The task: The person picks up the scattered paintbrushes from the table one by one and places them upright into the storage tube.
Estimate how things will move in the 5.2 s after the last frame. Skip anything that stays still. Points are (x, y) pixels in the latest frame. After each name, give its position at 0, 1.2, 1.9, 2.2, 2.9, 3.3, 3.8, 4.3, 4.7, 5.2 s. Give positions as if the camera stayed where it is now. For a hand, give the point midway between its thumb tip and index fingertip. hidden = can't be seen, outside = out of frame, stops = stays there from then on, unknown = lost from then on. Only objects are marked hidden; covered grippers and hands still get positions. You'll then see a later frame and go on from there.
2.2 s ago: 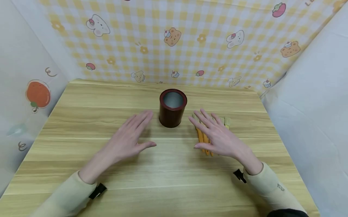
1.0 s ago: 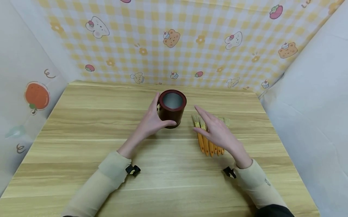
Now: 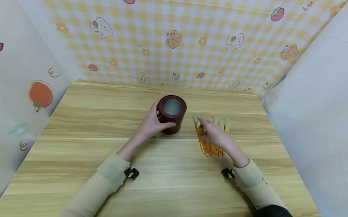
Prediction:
dark red cylindrical storage tube: (172, 115) (168, 123) (169, 127) (171, 128) stops
orange-handled paintbrush: (200, 134) (197, 130) (201, 106) (201, 102) (183, 110) (171, 126) stops
orange-handled paintbrush: (207, 144) (207, 144) (207, 144) (207, 144) (207, 144) (207, 144) (207, 144) (207, 144) (205, 133) (203, 137)
left hand: (167, 111) (165, 121) (166, 124) (167, 126) stops
right hand: (197, 128) (197, 125) (203, 104) (203, 99) (185, 109) (185, 108) (198, 105) (202, 117) (201, 122) (201, 127)

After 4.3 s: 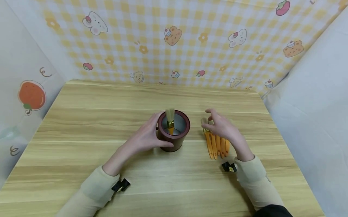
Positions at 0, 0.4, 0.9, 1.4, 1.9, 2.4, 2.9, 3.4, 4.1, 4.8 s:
orange-handled paintbrush: (208, 137) (207, 137) (205, 140) (205, 140) (207, 126) (212, 109) (210, 110) (189, 118) (176, 126) (176, 126)
right hand: (203, 118) (202, 122) (202, 128) (201, 126) (206, 110) (214, 101) (219, 104) (198, 110) (204, 107) (210, 119)

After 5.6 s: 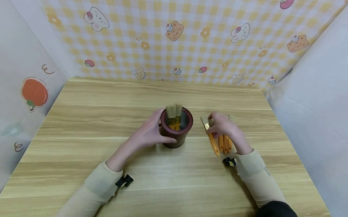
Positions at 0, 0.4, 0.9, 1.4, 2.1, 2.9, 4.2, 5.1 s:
orange-handled paintbrush: (210, 134) (209, 128) (216, 109) (225, 99) (200, 110) (181, 123) stops
orange-handled paintbrush: (221, 139) (221, 139) (221, 139) (221, 139) (221, 139) (221, 139) (218, 132) (213, 120)
right hand: (206, 126) (206, 120) (215, 100) (227, 96) (203, 107) (215, 98) (216, 120) (211, 111)

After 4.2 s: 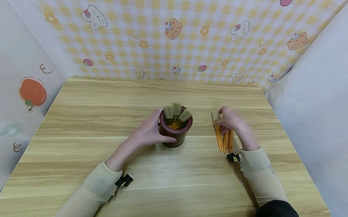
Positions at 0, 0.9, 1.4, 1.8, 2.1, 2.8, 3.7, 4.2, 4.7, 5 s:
orange-handled paintbrush: (217, 131) (212, 119) (220, 102) (222, 101) (208, 107) (171, 123) stops
right hand: (215, 119) (211, 110) (222, 96) (226, 97) (213, 103) (209, 101) (223, 106) (227, 118) (223, 125) (221, 128)

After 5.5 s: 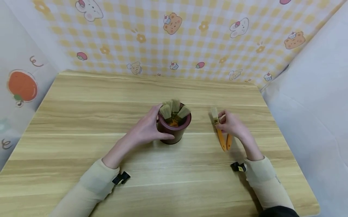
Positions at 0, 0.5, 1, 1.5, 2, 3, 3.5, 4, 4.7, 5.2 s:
orange-handled paintbrush: (219, 128) (220, 108) (218, 93) (193, 105) (174, 118) stops
orange-handled paintbrush: (229, 139) (229, 139) (229, 139) (229, 139) (229, 139) (229, 139) (229, 139) (235, 129) (234, 129) (218, 115)
right hand: (216, 122) (221, 102) (222, 91) (197, 103) (197, 103) (227, 103) (232, 113) (232, 121) (230, 121) (231, 106)

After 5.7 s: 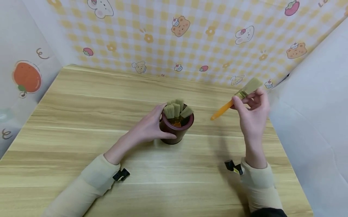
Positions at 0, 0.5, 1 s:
orange-handled paintbrush: (235, 99) (213, 103) (185, 116)
right hand: (239, 94) (216, 96) (198, 104)

